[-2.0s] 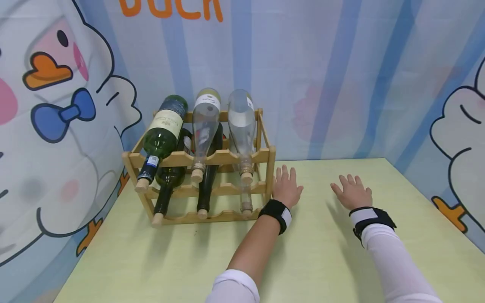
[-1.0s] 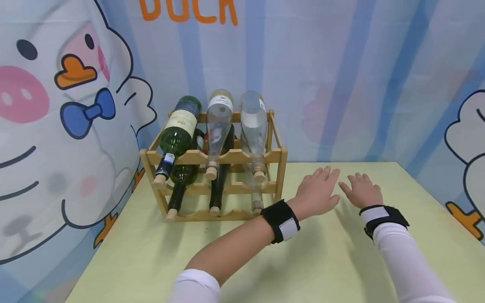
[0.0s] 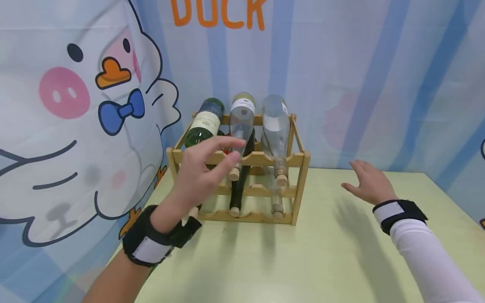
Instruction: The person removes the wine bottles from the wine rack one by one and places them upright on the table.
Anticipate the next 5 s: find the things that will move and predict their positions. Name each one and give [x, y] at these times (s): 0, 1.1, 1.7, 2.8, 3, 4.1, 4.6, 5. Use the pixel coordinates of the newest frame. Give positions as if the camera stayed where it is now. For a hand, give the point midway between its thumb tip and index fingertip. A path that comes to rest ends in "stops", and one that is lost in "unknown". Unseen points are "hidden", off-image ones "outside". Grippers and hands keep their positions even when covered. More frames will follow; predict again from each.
clear glass bottle with cork: [277, 132] [277, 132] [276, 132] [279, 143] [279, 151] [338, 148] [368, 146] [343, 162]
left hand: [240, 151] [182, 142] stops
right hand: [338, 172] [285, 159] [269, 159] [263, 179] [263, 195] unknown

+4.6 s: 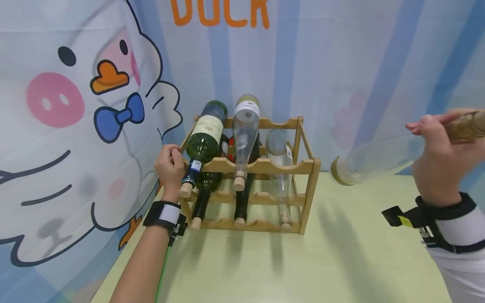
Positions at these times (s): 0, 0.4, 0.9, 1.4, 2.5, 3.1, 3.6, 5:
clear glass bottle with cork: [390, 155] [357, 170] [350, 176] [349, 175] [341, 173] stops
clear glass bottle with cork: [245, 133] [245, 133] [245, 133] [245, 133] [245, 133] [245, 133] [245, 135] [241, 185]
right hand: [405, 120] [360, 125] [353, 129] [346, 130] [313, 121] [236, 163] [235, 167] [237, 255]

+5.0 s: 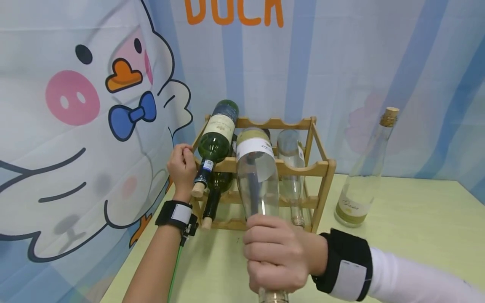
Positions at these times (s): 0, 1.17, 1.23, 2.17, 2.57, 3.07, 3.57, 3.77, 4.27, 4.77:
clear glass bottle with cork: [259, 187] [383, 165] [390, 164] [360, 189] [359, 187] stops

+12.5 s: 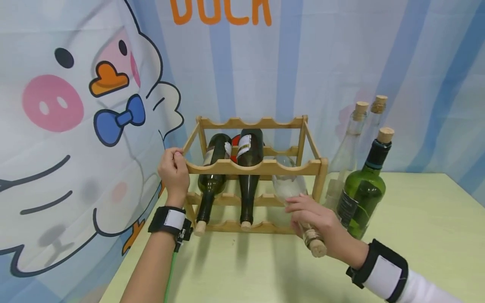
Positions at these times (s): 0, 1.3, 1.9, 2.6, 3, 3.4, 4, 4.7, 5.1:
clear glass bottle with cork: [293, 194] hidden hidden [413, 202] [408, 197] [401, 192] stops

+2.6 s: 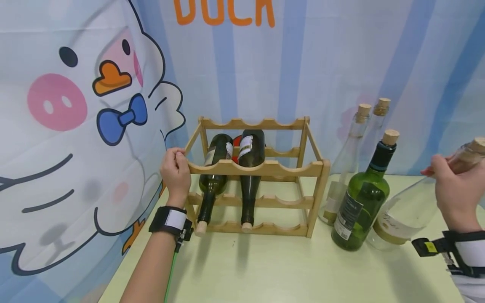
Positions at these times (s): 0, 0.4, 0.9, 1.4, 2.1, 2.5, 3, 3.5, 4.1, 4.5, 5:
clear glass bottle with cork: [415, 205] [410, 199] [403, 194] stops
dark olive wine bottle with white label: [251, 170] [251, 170] [251, 170] [251, 170] [251, 170] [251, 170] [251, 170] [252, 170] [250, 190] [253, 213] [274, 221]
right hand: [426, 158] [414, 150] [403, 150] [402, 151] [420, 153] [294, 190] [247, 194] [240, 198] [233, 224] [240, 241] [277, 249]

